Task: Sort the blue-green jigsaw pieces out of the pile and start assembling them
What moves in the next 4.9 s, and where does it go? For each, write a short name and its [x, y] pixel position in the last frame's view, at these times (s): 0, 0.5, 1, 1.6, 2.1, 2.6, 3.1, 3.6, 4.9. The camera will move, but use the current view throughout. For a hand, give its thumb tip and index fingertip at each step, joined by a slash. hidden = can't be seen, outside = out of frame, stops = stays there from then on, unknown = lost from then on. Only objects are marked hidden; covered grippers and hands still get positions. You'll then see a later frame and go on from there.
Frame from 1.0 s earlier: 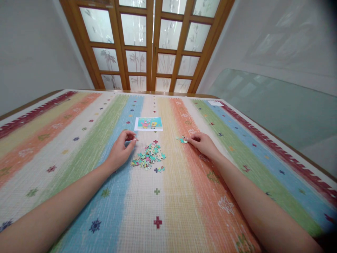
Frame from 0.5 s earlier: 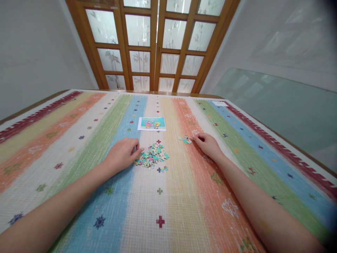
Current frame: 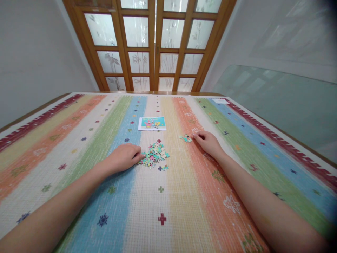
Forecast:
blue-green jigsaw piece: hidden [143, 154] [153, 150] [157, 154] [159, 153] [177, 138] [191, 137] hidden hidden
left hand: [145, 156]/[136, 160] [144, 153]/[136, 160] [153, 149]/[144, 158] [157, 154]/[149, 164] [155, 156]/[157, 157] [152, 151]/[154, 151] [151, 150]/[148, 153] [150, 150]/[151, 152] [145, 144]/[148, 149]
right hand: [194, 135]/[194, 140] [193, 135]/[194, 141] [186, 135]/[185, 141] [158, 155]/[161, 163] [163, 151]/[166, 160] [179, 138]/[179, 144] [195, 135]/[194, 138] [181, 139]/[182, 142] [189, 134]/[191, 138]

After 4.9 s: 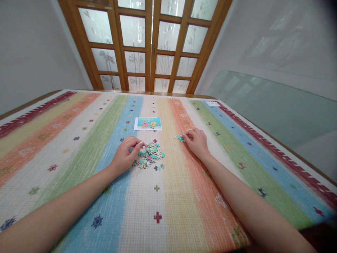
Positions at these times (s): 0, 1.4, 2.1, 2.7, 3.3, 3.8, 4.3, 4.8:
blue-green jigsaw piece: hidden hidden hidden [154, 156] [181, 138] [181, 137] hidden hidden
left hand: [142, 143]/[145, 148] [141, 155]/[139, 152] [144, 148]/[144, 151] [150, 153]/[150, 157] [149, 155]/[152, 147] [148, 155]/[152, 147] [147, 154]/[155, 148] [148, 155]/[156, 147]
right hand: [184, 135]/[185, 138] [184, 134]/[184, 137] [172, 142]/[170, 143] [159, 155]/[157, 155] [185, 137]/[184, 138] [183, 137]/[181, 136] [175, 143]/[171, 142] [157, 149]/[157, 150]

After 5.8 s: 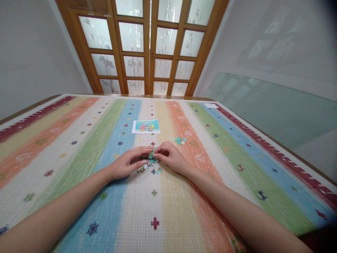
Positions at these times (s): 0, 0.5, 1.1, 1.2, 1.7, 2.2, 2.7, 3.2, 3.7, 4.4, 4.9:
blue-green jigsaw piece: [152, 155] [153, 150] [173, 139] [176, 139] hidden hidden hidden hidden hidden hidden hidden
blue-green jigsaw piece: hidden hidden hidden hidden hidden [154, 157] [164, 149] [177, 141] hidden hidden hidden
left hand: [146, 162]/[156, 153] [145, 162]/[154, 149] [153, 159]/[158, 148] [154, 159]/[159, 149] [153, 161]/[154, 155] [149, 160]/[151, 154] [149, 156]/[149, 151] [147, 155]/[148, 151] [136, 150]/[143, 149] [145, 155]/[152, 148] [142, 154]/[149, 148]
right hand: [154, 155]/[155, 156] [155, 153]/[156, 155] [174, 142]/[176, 145] [176, 140]/[178, 144] [176, 141]/[175, 143] [156, 161]/[155, 158] [167, 150]/[165, 150] [179, 142]/[177, 140] [166, 152]/[160, 150] [162, 154]/[156, 149] [163, 153]/[157, 150]

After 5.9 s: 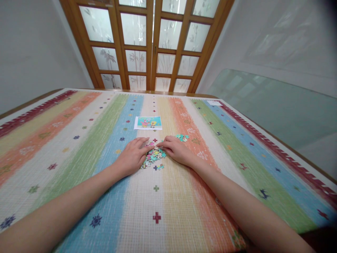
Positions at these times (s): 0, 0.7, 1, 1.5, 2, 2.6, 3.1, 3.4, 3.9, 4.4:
blue-green jigsaw piece: [157, 147] [159, 145] [168, 140] [184, 138] hidden hidden hidden hidden hidden hidden
green patterned jigsaw piece: hidden [157, 146] [164, 142] stops
left hand: [145, 153]/[155, 147] [144, 152]/[154, 146] [145, 152]/[154, 146] [145, 151]/[153, 146] [144, 149]/[149, 144] [147, 154]/[150, 149] [145, 154]/[150, 152] [147, 154]/[150, 151] [146, 153]/[148, 151] [149, 153]/[151, 152]
right hand: [162, 148]/[157, 147] [162, 145]/[160, 147] [171, 140]/[170, 143] [185, 137]/[187, 142] [180, 137]/[180, 141] [165, 156]/[160, 154] [164, 155]/[159, 152] [154, 157]/[152, 150] [154, 154]/[153, 153] [156, 151]/[155, 153]

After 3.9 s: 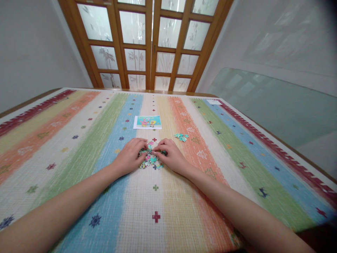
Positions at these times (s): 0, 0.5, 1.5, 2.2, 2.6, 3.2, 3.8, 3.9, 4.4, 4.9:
blue-green jigsaw piece: hidden hidden hidden hidden hidden hidden hidden hidden [153, 152] [163, 143]
left hand: [146, 152]/[148, 150] [148, 153]/[151, 151] [146, 148]/[146, 150] [142, 144]/[142, 146] [139, 143]/[138, 142] [140, 152]/[146, 150] [147, 152]/[145, 151] [146, 150]/[145, 150] [152, 151]/[151, 154] [149, 148]/[150, 144]
right hand: [154, 153]/[152, 152] [155, 150]/[155, 152] [176, 153]/[164, 153] [170, 150]/[166, 151] [168, 150]/[165, 152] [167, 152]/[165, 153] [166, 151]/[165, 152] [166, 150]/[165, 151] [152, 155]/[153, 155] [165, 144]/[166, 146]

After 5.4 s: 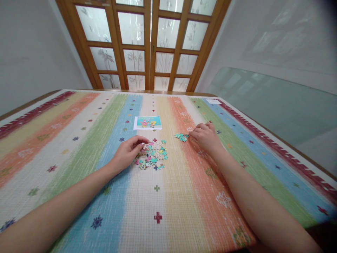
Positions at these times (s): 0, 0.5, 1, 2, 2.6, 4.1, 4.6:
blue-green jigsaw piece: hidden [153, 151] [157, 154] [176, 143] hidden hidden hidden
left hand: [145, 144]/[148, 143] [150, 153]/[152, 152] [150, 159]/[155, 156] [143, 146]/[147, 140] [157, 167]/[156, 159] [144, 158]/[144, 153] [147, 149]/[145, 151]
right hand: [191, 135]/[190, 138] [172, 142]/[167, 141] [156, 153]/[159, 162] [178, 143]/[178, 149] [159, 157]/[161, 165] [164, 151]/[164, 159] [161, 151]/[161, 157]

